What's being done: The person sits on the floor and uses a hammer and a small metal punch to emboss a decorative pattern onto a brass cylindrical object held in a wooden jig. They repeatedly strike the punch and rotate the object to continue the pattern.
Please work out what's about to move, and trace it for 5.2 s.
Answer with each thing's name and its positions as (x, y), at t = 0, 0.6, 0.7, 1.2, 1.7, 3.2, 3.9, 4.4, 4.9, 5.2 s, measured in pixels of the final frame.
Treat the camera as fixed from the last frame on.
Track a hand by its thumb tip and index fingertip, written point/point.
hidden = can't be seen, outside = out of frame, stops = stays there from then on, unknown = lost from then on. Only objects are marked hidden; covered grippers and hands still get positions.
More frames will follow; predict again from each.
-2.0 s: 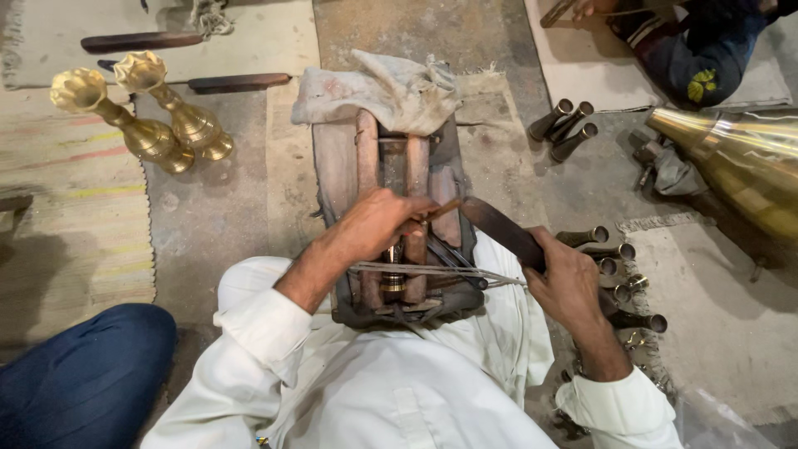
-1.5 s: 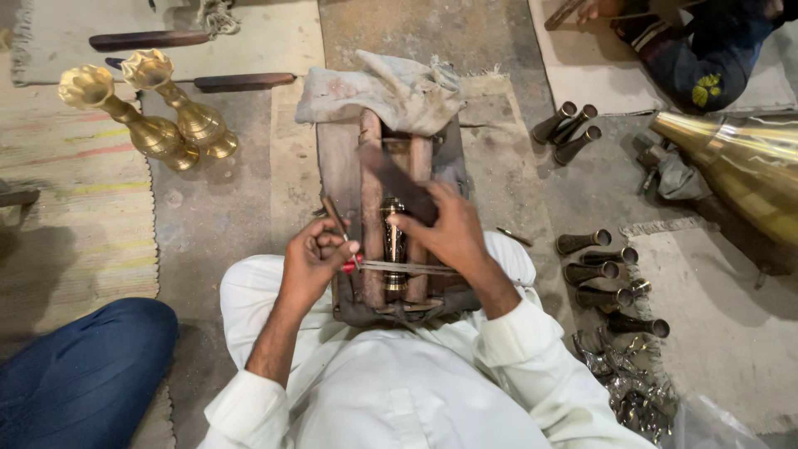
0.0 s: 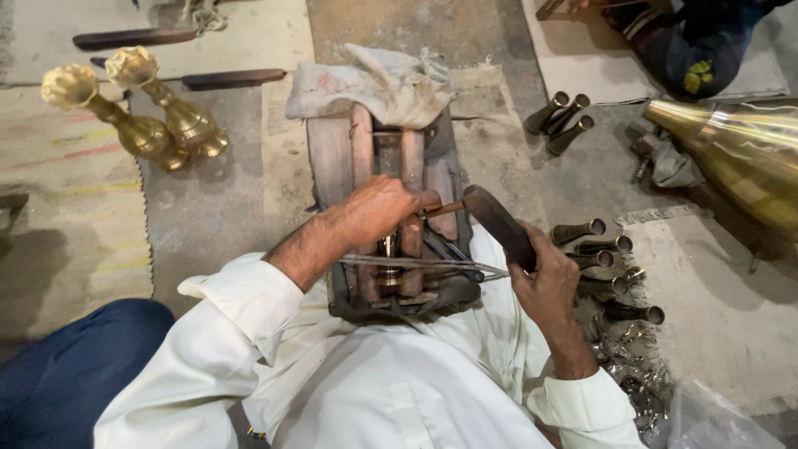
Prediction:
dark wooden hammer stick: (514, 241) (523, 190) (519, 183) (514, 165) (482, 156) (525, 235) (522, 240) (501, 285) (507, 272) (545, 219)
small metal punch: (434, 212) (406, 198) (406, 197) (394, 197) (372, 204) (428, 218) (420, 196) (335, 204) (410, 202) (412, 210)
left hand: (412, 222)/(431, 205) (408, 213)/(402, 194) (408, 215)/(399, 195) (399, 215)/(390, 198) (394, 217)/(376, 214) (416, 233)/(428, 211) (411, 215)/(417, 191) (353, 224)/(348, 200) (409, 224)/(406, 199) (409, 229)/(405, 210)
right hand: (510, 257)/(520, 220) (524, 210)/(507, 167) (517, 198)/(498, 157) (508, 177)/(485, 140) (479, 160)/(450, 132) (514, 245)/(529, 215) (505, 253)/(524, 227) (488, 275)/(485, 274) (487, 286)/(487, 264) (515, 226)/(532, 204)

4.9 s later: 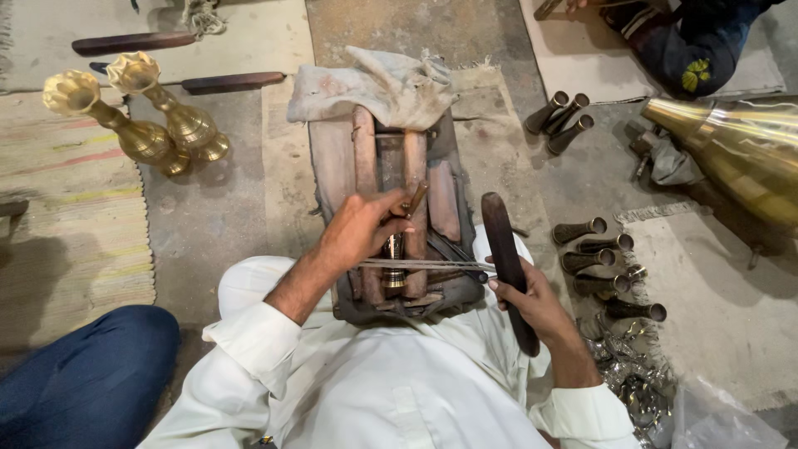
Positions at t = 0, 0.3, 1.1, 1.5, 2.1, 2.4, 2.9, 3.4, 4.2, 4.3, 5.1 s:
dark wooden hammer stick: (510, 272) (548, 218) (521, 244) (501, 278) (501, 271) (499, 272) (494, 272) (492, 272) (496, 273) (501, 274) (502, 262)
small metal punch: (413, 203) (415, 212) (351, 206) (331, 251) (329, 258) (321, 261) (374, 198) (377, 200) (308, 222) (312, 217) (426, 222)
left hand: (412, 225)/(409, 200) (413, 231)/(408, 211) (370, 224)/(361, 211) (348, 262)/(342, 249) (345, 268)/(342, 256) (339, 273)/(333, 259) (403, 216)/(385, 185) (401, 217)/(387, 192) (316, 230)/(317, 219) (327, 231)/(319, 211) (413, 238)/(422, 216)
right hand: (490, 286)/(490, 264) (518, 226)/(535, 204) (499, 260)/(504, 235) (490, 267)/(487, 275) (486, 256)/(487, 269) (484, 257)/(484, 271) (483, 259)/(481, 273) (478, 254)/(476, 268) (484, 259)/(483, 272) (488, 260)/(485, 272) (482, 284)/(487, 264)

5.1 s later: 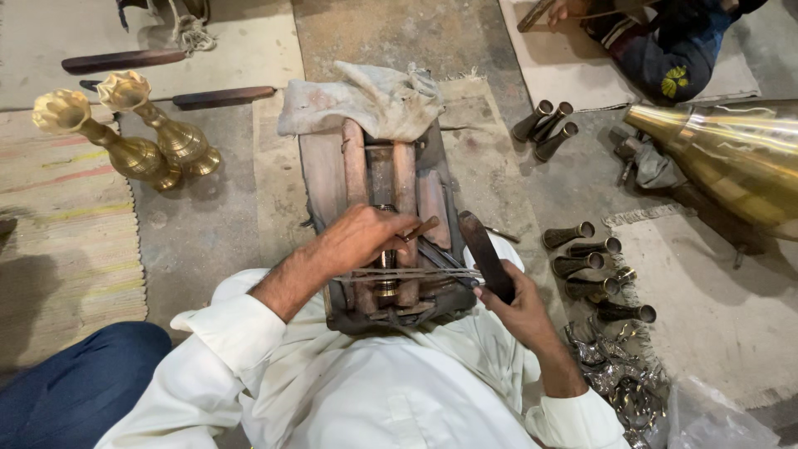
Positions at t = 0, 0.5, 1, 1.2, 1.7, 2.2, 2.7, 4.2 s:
dark wooden hammer stick: (494, 268) (513, 257) (512, 250) (515, 244) (519, 233) (462, 199) (503, 197) (522, 240)
small metal punch: (418, 231) (419, 238) (417, 236) (415, 236) (372, 218) (370, 231) (397, 219) (423, 225)
left hand: (406, 247)/(414, 225) (401, 248)/(416, 230) (398, 243)/(414, 229) (406, 248)/(414, 229) (388, 234)/(378, 221) (390, 238)/(371, 230) (398, 235)/(391, 213) (412, 240)/(418, 220)
right hand: (475, 290)/(480, 271) (510, 268)/(513, 239) (514, 269)/(509, 230) (525, 259)/(512, 222) (501, 248)/(509, 218) (462, 204)/(454, 174) (510, 210)/(493, 180) (499, 249)/(513, 233)

